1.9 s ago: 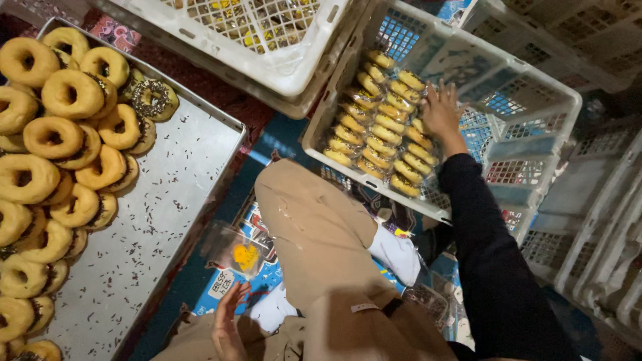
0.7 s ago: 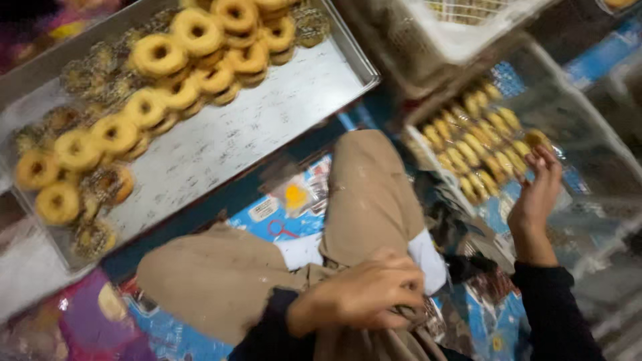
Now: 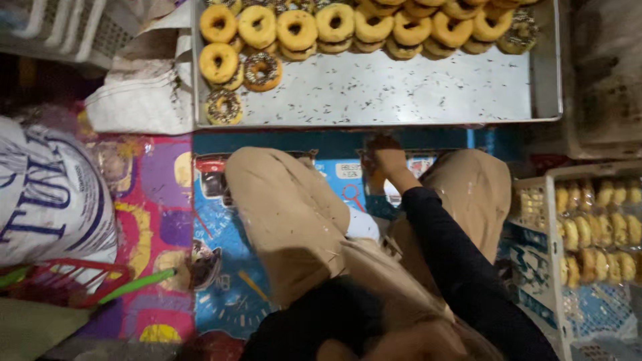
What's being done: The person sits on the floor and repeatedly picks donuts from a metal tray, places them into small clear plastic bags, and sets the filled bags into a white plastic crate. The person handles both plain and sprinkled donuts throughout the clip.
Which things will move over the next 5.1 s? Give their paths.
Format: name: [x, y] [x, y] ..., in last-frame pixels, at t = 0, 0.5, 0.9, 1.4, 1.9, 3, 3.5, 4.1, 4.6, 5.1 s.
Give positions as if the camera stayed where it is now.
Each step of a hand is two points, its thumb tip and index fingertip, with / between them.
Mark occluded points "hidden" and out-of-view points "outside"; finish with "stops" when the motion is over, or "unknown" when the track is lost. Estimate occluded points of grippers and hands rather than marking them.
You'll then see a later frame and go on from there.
golden-brown sprinkled donut: [262, 71] [262, 71] [262, 71] [262, 71] [264, 68] [394, 245] [385, 247] [287, 187] [327, 145] [322, 142]
clear plastic bag with yellow logo: [381, 170] [380, 164] [371, 171] [268, 143] [227, 146] [396, 236] [391, 242] [289, 192] [329, 150] [322, 144]
left hand: [272, 287]/[271, 274] [280, 276]/[284, 262] [382, 176]/[372, 148] [221, 136]/[239, 123] [187, 144]/[204, 128] [385, 219]/[380, 212] [372, 228]/[376, 227] [270, 188]/[271, 196] [323, 143]/[315, 145] [331, 165]/[325, 155]
right hand: [370, 147]/[372, 143] [366, 155]/[364, 152] [386, 182]/[377, 176] [300, 176]/[280, 148] [267, 83]/[268, 45] [423, 217]/[411, 189] [440, 179]/[456, 158] [312, 186]/[313, 197] [349, 164]/[347, 161] [356, 151]/[352, 140]

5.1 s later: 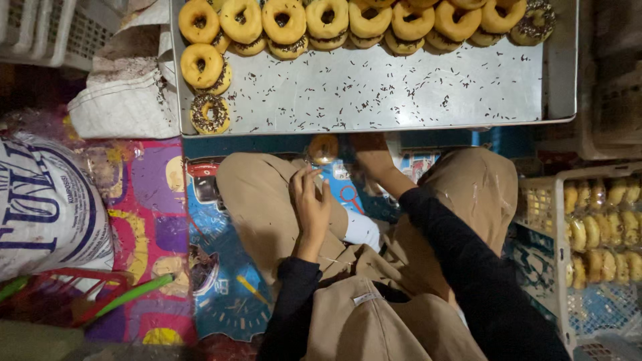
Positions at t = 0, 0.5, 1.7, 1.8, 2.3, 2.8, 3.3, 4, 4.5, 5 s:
yellow sprinkled donut: [210, 114] [210, 114] [210, 114] [210, 114] [264, 126] [293, 185] [412, 291] [397, 264] [311, 183] [294, 172]
clear plastic bag with yellow logo: [373, 170] [344, 196] [159, 198] [174, 197] [203, 168] [279, 200] [432, 329] [417, 310] [314, 181] [297, 170]
left hand: [327, 177]/[320, 167] [328, 175]/[339, 175] [149, 197]/[157, 187] [159, 200]/[168, 188] [184, 177]/[189, 157] [284, 190]/[277, 153] [395, 280]/[390, 270] [385, 279]/[383, 283] [293, 177]/[290, 180] [282, 181]/[276, 180]
right hand: [353, 156]/[349, 143] [355, 188]/[344, 170] [223, 112]/[191, 94] [204, 92]/[174, 81] [265, 142]/[261, 104] [324, 213]/[325, 195] [458, 278]/[450, 252] [466, 213]/[471, 203] [334, 159]/[332, 160] [326, 198]/[334, 175]

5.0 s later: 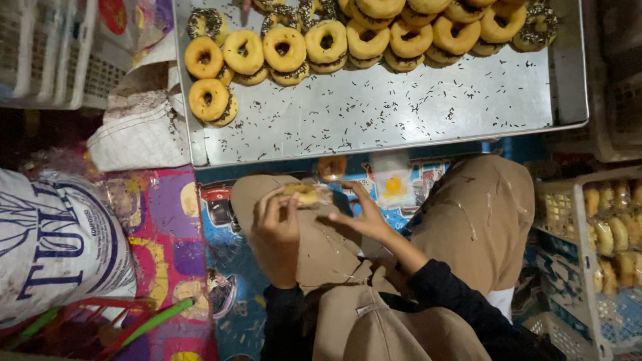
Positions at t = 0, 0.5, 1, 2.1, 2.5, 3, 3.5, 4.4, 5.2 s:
yellow sprinkled donut: [303, 194] [316, 189] [328, 171] [329, 161] stops
yellow donut with sprinkled side: [209, 98] [209, 98] [209, 98] [209, 98] [199, 84] [262, 112] [311, 204] [373, 241] [316, 192]
clear plastic bag with yellow logo: [306, 195] [317, 195] [328, 175] [328, 164] stops
clear plastic bag with yellow logo: [393, 183] [393, 183] [387, 180] [161, 256] [141, 250] [199, 205] [293, 229] [396, 321] [321, 213]
left hand: [291, 204]/[286, 203] [302, 200]/[298, 209] [319, 170]/[312, 174] [132, 254]/[143, 239] [121, 256]/[134, 239] [191, 206]/[196, 193] [282, 221]/[277, 189] [395, 313]/[395, 314] [300, 215]/[294, 211]
right hand: [337, 215]/[345, 191] [340, 202]/[338, 208] [380, 165]/[386, 153] [305, 251]/[280, 201] [184, 122]/[201, 81] [243, 136]/[241, 92] [325, 240]/[320, 196] [414, 320]/[412, 305] [336, 194]/[336, 200]

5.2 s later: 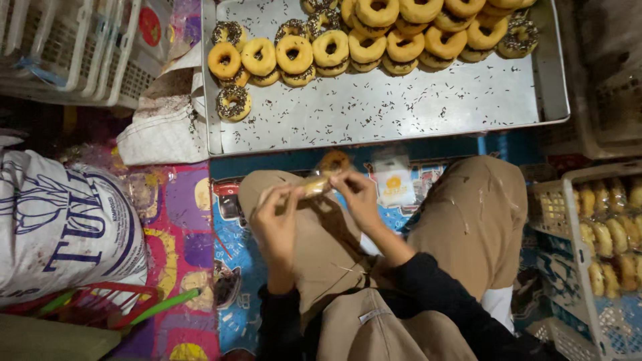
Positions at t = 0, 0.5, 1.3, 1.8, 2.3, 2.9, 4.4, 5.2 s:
yellow sprinkled donut: [335, 162] [420, 192] outside hidden hidden hidden hidden hidden
yellow donut with sprinkled side: [315, 186] [326, 167] outside [634, 304] hidden hidden hidden hidden
chocolate sprinkled donut: hidden hidden hidden hidden hidden hidden [318, 205] [383, 233]
clear plastic bag with yellow logo: [334, 163] [419, 192] outside hidden hidden hidden hidden hidden
clear plastic bag with yellow logo: [315, 187] [329, 173] outside [611, 303] hidden hidden hidden hidden
clear plastic bag with yellow logo: [392, 183] [392, 183] [392, 183] [392, 183] [389, 193] [412, 202] [321, 201] [378, 229]
left hand: [297, 191]/[292, 189] [314, 170]/[306, 172] [464, 219]/[463, 188] [390, 186]/[398, 183] [353, 209]/[351, 198] [400, 201]/[404, 194] [315, 200]/[288, 173] [382, 252]/[381, 247]
right hand: [332, 184]/[332, 191] [343, 165]/[344, 168] [619, 274]/outside [609, 286]/[629, 286] [401, 198]/[399, 183] [404, 219]/[397, 208] [351, 219]/[348, 196] [401, 260]/[396, 256]

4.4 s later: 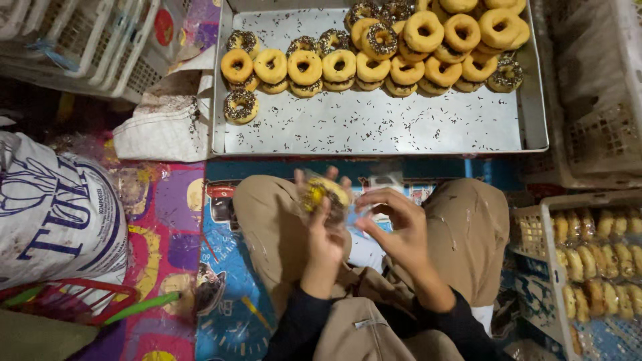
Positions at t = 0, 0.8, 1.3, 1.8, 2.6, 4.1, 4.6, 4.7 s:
chocolate sprinkled donut: [325, 200] [393, 220] [329, 212] [319, 181] [346, 174] stops
chocolate sprinkled donut: hidden hidden hidden hidden hidden [351, 170] [364, 209] [376, 252]
clear plastic bag with yellow logo: [324, 201] [381, 226] [326, 208] [320, 189] [346, 176] stops
clear plastic bag with yellow logo: hidden [410, 196] [390, 194] [381, 194] [402, 178] [346, 170] [365, 210] [374, 242]
left hand: [322, 197]/[297, 171] [386, 242]/[387, 235] [310, 188]/[308, 185] [310, 194]/[307, 197] [371, 197]/[370, 169] [314, 171]/[318, 159] [321, 195]/[308, 175] [336, 206]/[338, 187]
right hand: [357, 213]/[356, 192] [401, 253]/[397, 249] [344, 195]/[343, 194] [368, 192]/[375, 185] [402, 207]/[395, 186] [361, 192]/[364, 156] [353, 233]/[349, 224] [371, 242]/[363, 225]

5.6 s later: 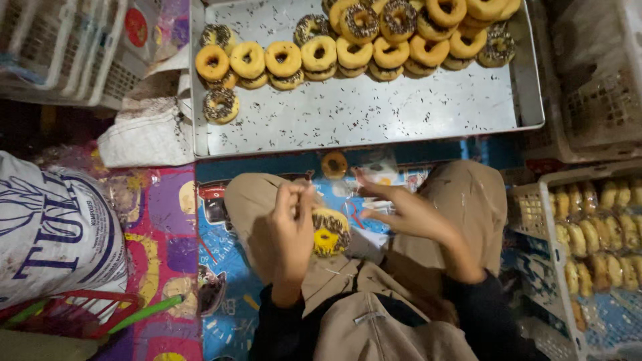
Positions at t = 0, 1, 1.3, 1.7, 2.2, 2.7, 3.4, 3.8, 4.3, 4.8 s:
chocolate sprinkled donut: [328, 232] [331, 173] [331, 166] [331, 166] [331, 166] [331, 166] [331, 166] [331, 166] [331, 166] hidden
chocolate sprinkled donut: hidden hidden hidden hidden [384, 132] [322, 191] [384, 225] [319, 252] [298, 217] [341, 164]
clear plastic bag with yellow logo: [326, 226] [331, 177] [331, 169] [331, 169] [331, 169] [331, 169] [331, 169] [331, 169] [331, 169] hidden
clear plastic bag with yellow logo: [378, 172] [375, 190] [388, 179] [308, 175] [294, 170] [322, 191] [383, 231] [318, 250] [299, 220] [340, 168]
left hand: [309, 187]/[302, 193] [339, 175]/[327, 177] [412, 201]/[418, 185] [284, 164]/[292, 163] [272, 163]/[284, 154] [319, 187]/[305, 159] [379, 250]/[372, 245] [305, 239]/[304, 240] [281, 216]/[279, 224] [331, 152]/[323, 149]
right hand: [367, 215]/[364, 180] [371, 183]/[371, 176] [406, 206]/[403, 195] [397, 98]/[402, 89] [396, 144]/[405, 116] [356, 228]/[355, 196] [385, 265]/[379, 247] [474, 173]/[482, 171] [308, 215]/[312, 228] [340, 159]/[357, 154]

